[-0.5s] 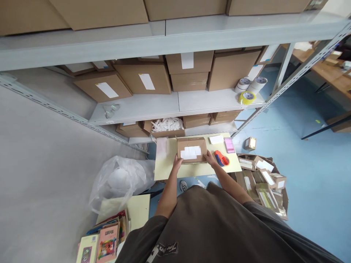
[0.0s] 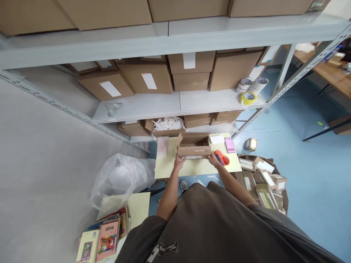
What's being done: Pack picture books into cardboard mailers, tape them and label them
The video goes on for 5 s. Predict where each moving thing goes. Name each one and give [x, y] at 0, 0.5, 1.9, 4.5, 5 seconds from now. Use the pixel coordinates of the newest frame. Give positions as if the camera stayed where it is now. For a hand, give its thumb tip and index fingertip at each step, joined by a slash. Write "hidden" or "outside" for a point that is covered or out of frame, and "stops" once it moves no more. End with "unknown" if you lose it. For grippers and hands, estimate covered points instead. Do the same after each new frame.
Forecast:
pale pink flat packet: [162, 147] [162, 147] [162, 147] [198, 143] [196, 150]
left hand: [186, 158]/[181, 152] [179, 154]/[174, 146] [190, 160]/[187, 154] [199, 148]/[199, 151] [177, 152]/[172, 149]

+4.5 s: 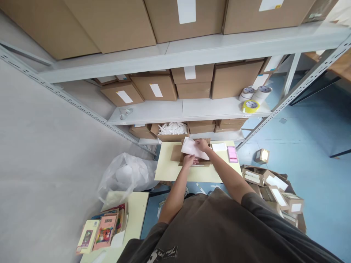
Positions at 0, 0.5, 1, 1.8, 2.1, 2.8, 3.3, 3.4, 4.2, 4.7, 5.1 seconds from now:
orange and blue tape dispenser: [219, 165] [219, 165] [219, 165] [219, 165] [219, 165] [219, 165] [220, 165] [221, 164] [195, 150] stops
pale pink flat packet: [194, 149] [191, 156] [191, 156] hidden hidden hidden hidden hidden hidden hidden hidden
left hand: [196, 154]/[196, 158] [175, 157]/[172, 153] [187, 164]/[186, 159] [188, 156]/[188, 140] [187, 157]/[187, 149] [188, 151]/[184, 147] [187, 151]/[183, 148] [187, 152]/[183, 148] [187, 153]/[185, 148] [183, 148]/[185, 148] [185, 147]/[187, 150]
right hand: [195, 144]/[194, 141] [203, 148]/[201, 144] [204, 143]/[203, 138] [206, 148]/[209, 138] [204, 156]/[202, 150] [225, 162]/[227, 157] [218, 169]/[218, 169] [218, 170]/[218, 169] [195, 151]/[202, 152] stops

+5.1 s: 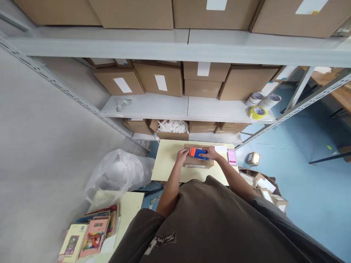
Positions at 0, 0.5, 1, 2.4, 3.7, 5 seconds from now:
brown cardboard mailer box: [199, 157] [200, 157] [199, 157] [198, 157] [195, 154] [208, 158]
orange and blue tape dispenser: [199, 153] [200, 152] [203, 152] [207, 152] [222, 154] [230, 155]
left hand: [191, 149]/[191, 151] [192, 148]/[192, 150] [190, 145]/[192, 148] [185, 153]/[183, 153] [182, 148]/[183, 152] [201, 150]/[202, 155]
right hand: [199, 155]/[205, 155] [201, 154]/[202, 154] [203, 154]/[206, 154] [205, 153]/[211, 153] [219, 155]/[226, 156] [226, 156]/[233, 157]

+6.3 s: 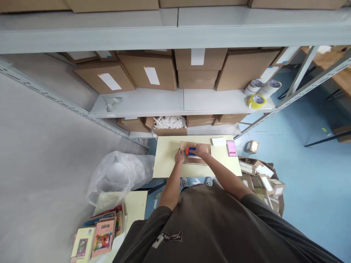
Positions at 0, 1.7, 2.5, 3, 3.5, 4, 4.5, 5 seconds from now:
brown cardboard mailer box: [195, 153] [197, 151] [198, 149] [197, 148] [201, 144] stops
orange and blue tape dispenser: hidden [201, 148] [219, 154] [221, 157] [221, 157] [221, 154] [219, 158] [219, 158]
left hand: [182, 148]/[183, 150] [191, 145]/[187, 145] [191, 145]/[190, 145] [192, 145]/[191, 146] [196, 152]/[193, 150] [198, 148]/[195, 143] [218, 141]/[213, 138] [213, 140]/[212, 139]

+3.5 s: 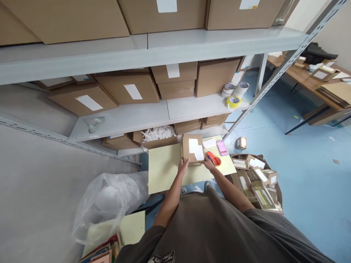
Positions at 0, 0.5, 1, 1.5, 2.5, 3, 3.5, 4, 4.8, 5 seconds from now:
folded strip of white labels: [209, 143] [209, 143] [209, 142] [210, 142] [211, 138] [212, 140] [212, 138] [214, 140] [227, 140] [227, 140]
white shipping label: hidden hidden hidden hidden [197, 142] [195, 144] [186, 142] [188, 144] [202, 142] [203, 144]
left hand: [188, 158]/[186, 157] [190, 153]/[186, 149] [208, 143]/[204, 141] [204, 143]/[202, 142] [190, 142]/[190, 144] [189, 144]/[188, 146] [182, 144]/[181, 145] [196, 151]/[193, 151] [207, 147]/[203, 148] [207, 148]/[199, 146]
right hand: [199, 162]/[199, 159] [208, 156]/[209, 147] [212, 150]/[211, 142] [212, 152]/[209, 144] [206, 139]/[203, 138] [207, 137]/[207, 139] [209, 138]/[209, 137] [212, 139]/[210, 139] [214, 148]/[213, 151] [215, 148]/[214, 151]

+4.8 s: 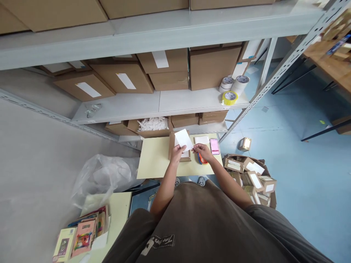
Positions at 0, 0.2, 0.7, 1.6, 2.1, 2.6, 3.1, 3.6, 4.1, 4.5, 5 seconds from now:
white shipping label: [184, 140] [184, 141] [185, 149] [188, 152] [194, 143] [194, 145] [185, 142] [181, 139] [182, 140] [188, 148] [193, 143]
left hand: [187, 145]/[186, 145] [188, 146]/[182, 143] [192, 150]/[192, 149] [190, 149]/[190, 150] [193, 151]/[192, 151] [190, 150]/[188, 149] [187, 146]/[186, 145] [185, 145]/[184, 144] [186, 146]/[185, 144] [194, 149]/[192, 147] [192, 146]/[192, 146]

